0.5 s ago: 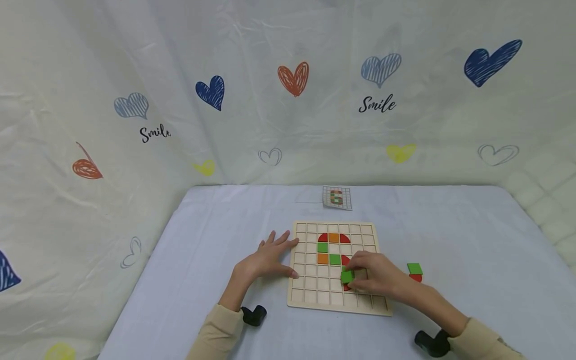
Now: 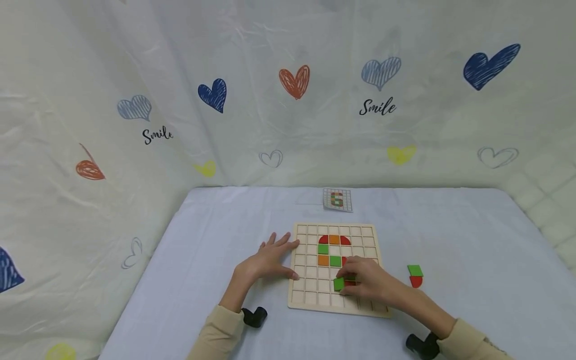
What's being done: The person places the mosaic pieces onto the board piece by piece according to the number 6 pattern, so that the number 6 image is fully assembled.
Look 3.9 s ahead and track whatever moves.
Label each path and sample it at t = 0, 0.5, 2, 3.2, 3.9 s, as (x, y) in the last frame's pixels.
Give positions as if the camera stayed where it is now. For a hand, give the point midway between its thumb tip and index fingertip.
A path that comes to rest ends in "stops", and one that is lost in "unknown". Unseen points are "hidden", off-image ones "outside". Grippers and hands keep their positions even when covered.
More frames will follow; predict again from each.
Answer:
right hand: (345, 288) (344, 291) (385, 282) (422, 287) (416, 287)

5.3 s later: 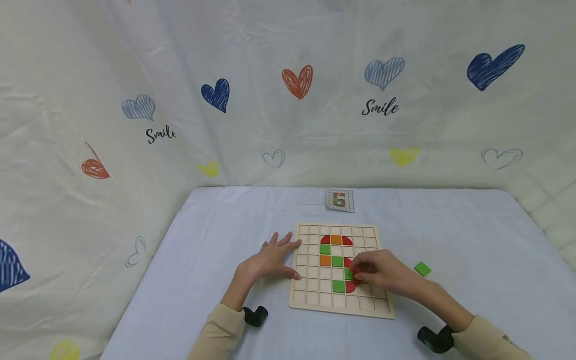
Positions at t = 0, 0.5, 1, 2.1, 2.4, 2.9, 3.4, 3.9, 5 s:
red quarter-circle tile: (356, 276) (337, 280) (327, 284) stops
right hand: (360, 276) (341, 279) (330, 282) (334, 283) (350, 278) (380, 272) (413, 270) (429, 269) (422, 268)

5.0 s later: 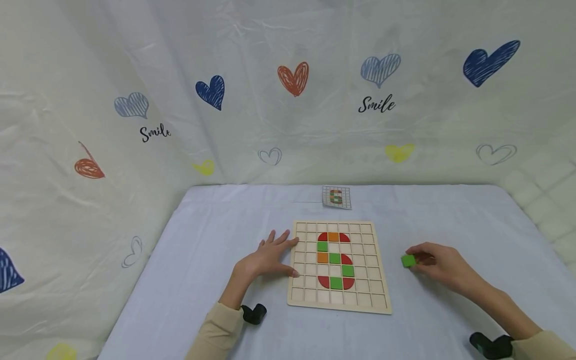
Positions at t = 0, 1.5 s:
green square tile: (409, 261) (334, 264)
right hand: (418, 264) (342, 267)

